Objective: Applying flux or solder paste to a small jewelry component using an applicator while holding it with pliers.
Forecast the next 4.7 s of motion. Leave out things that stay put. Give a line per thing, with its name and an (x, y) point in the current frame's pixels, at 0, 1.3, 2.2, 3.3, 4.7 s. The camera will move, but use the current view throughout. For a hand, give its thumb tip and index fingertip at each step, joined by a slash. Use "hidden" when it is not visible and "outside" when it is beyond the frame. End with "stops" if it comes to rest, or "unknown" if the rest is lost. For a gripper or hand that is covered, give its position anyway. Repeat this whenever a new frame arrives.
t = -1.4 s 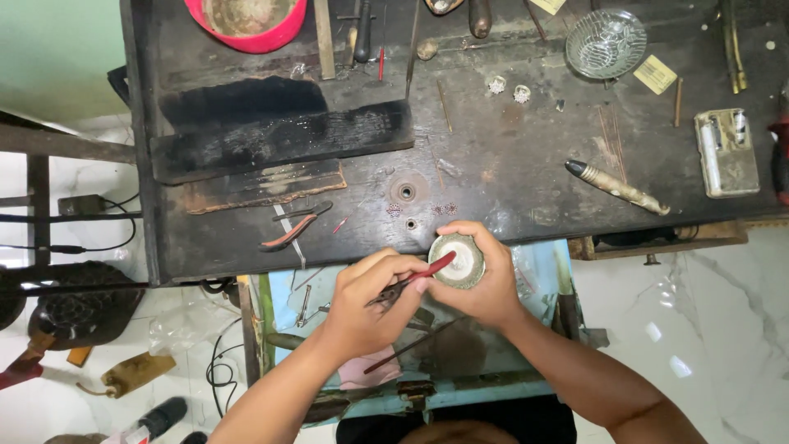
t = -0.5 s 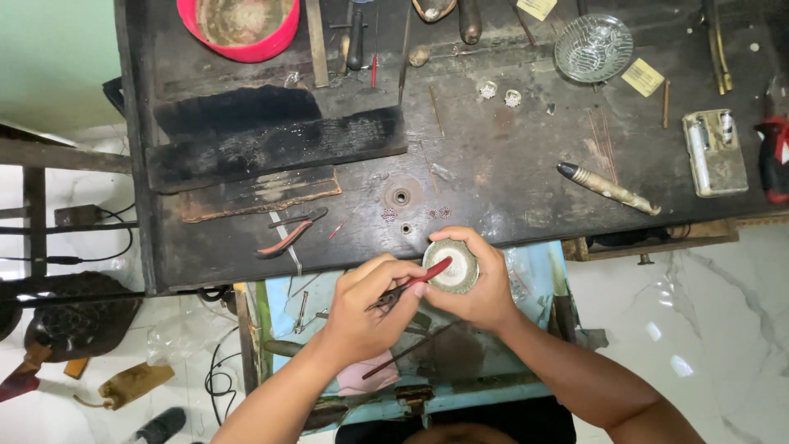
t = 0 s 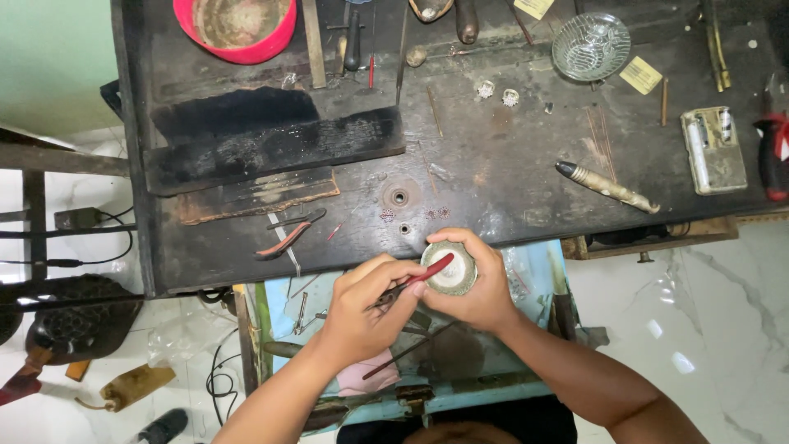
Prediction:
red-handled pliers: (412, 280) (429, 289) (422, 282) stops
left hand: (422, 279)/(428, 272) (437, 290)/(442, 283) (426, 284)/(432, 275) (417, 285)/(424, 275) (425, 286)/(429, 273)
right hand: (418, 286)/(431, 239) (431, 292)/(445, 242) (434, 289)/(445, 242) (434, 286)/(448, 239) (425, 283)/(443, 237)

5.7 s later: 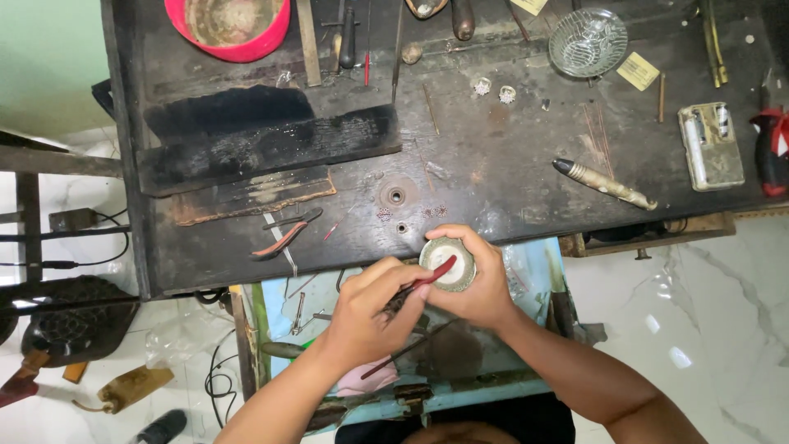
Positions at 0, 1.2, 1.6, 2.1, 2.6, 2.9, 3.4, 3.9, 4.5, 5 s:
red-handled pliers: (418, 284) (406, 277) (407, 283) (402, 285) (401, 286) (403, 285) (414, 288) stops
left hand: (423, 285)/(430, 274) (415, 275)/(420, 270) (420, 282)/(423, 275) (410, 285)/(413, 278) (409, 284)/(412, 280) (414, 283)/(417, 276) (420, 288)/(426, 282) (418, 286)/(425, 275) (417, 288)/(423, 279) (418, 288)/(423, 281)

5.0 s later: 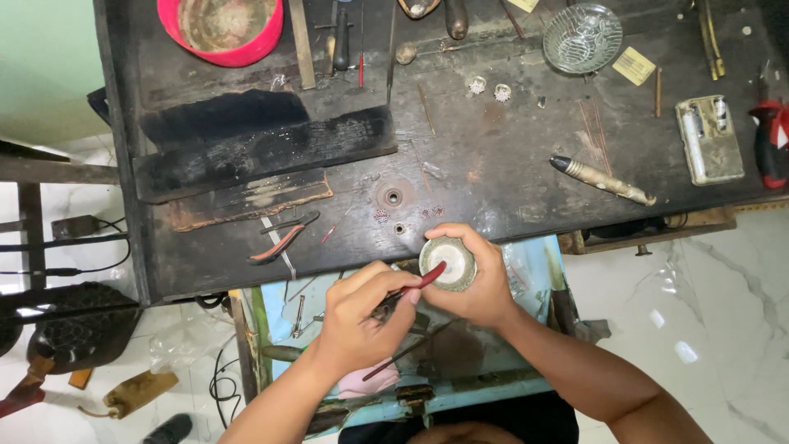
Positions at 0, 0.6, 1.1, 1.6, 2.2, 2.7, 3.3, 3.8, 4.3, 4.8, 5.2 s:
red-handled pliers: (408, 289) (413, 292) (424, 297) (426, 297) (425, 298) (426, 293) (418, 284) (414, 291) stops
left hand: (414, 289)/(419, 282) (418, 293)/(425, 284) (426, 300)/(434, 291) (429, 299)/(438, 288) (429, 298)/(438, 289) (428, 295)/(435, 276) (418, 290)/(412, 276) (414, 290)/(412, 293) (413, 289)/(410, 286) (416, 299)/(399, 280) (415, 295)/(413, 298)

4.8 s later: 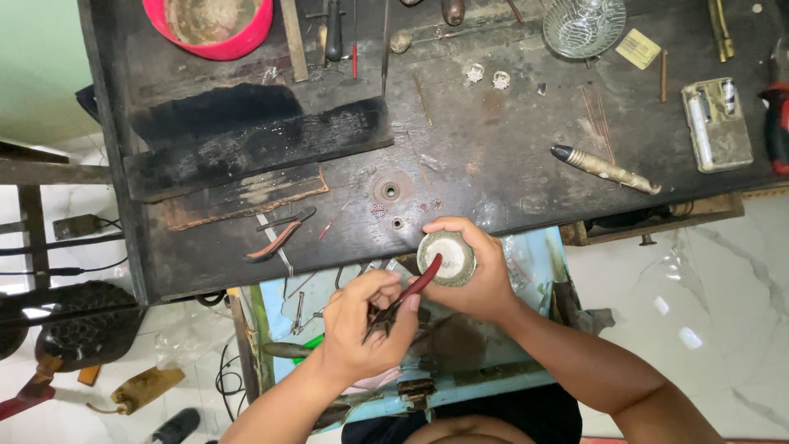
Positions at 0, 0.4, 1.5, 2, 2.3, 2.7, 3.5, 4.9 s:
red-handled pliers: (408, 292) (410, 292) (413, 283) (409, 284) (412, 284) (409, 284) (389, 283) (410, 276)
left hand: (413, 297)/(394, 278) (411, 293)/(409, 296) (414, 288)/(412, 285) (411, 284)/(411, 284) (410, 288)/(409, 288) (407, 287)/(403, 284) (387, 292)/(378, 289) (414, 282)/(409, 276)
right hand: (411, 282)/(429, 231) (414, 279)/(429, 231) (414, 279)/(429, 231) (415, 279)/(428, 232) (417, 278)/(427, 232) (413, 274)/(457, 189) (414, 273)/(456, 190) (415, 279)/(434, 228)

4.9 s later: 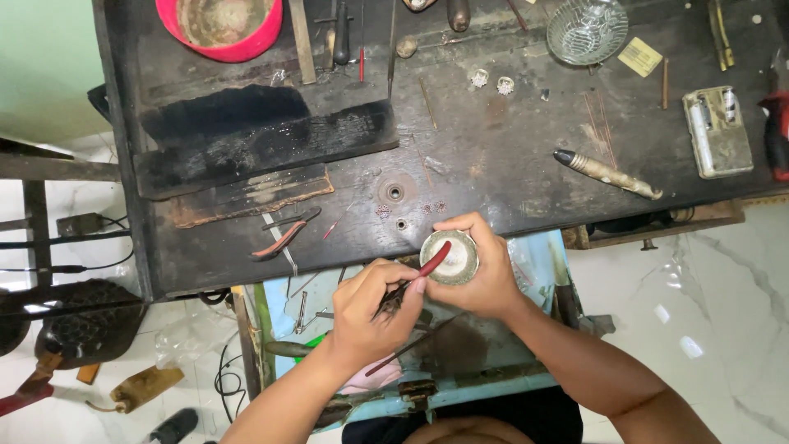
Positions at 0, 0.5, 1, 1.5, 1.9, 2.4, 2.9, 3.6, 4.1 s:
right hand: (419, 279)/(439, 228) (422, 273)/(438, 225) (416, 282)/(438, 226) (419, 280)/(438, 229) (418, 278)/(438, 229) (419, 275)/(436, 224) (416, 281)/(452, 206) (410, 285)/(451, 208) (418, 280)/(430, 211)

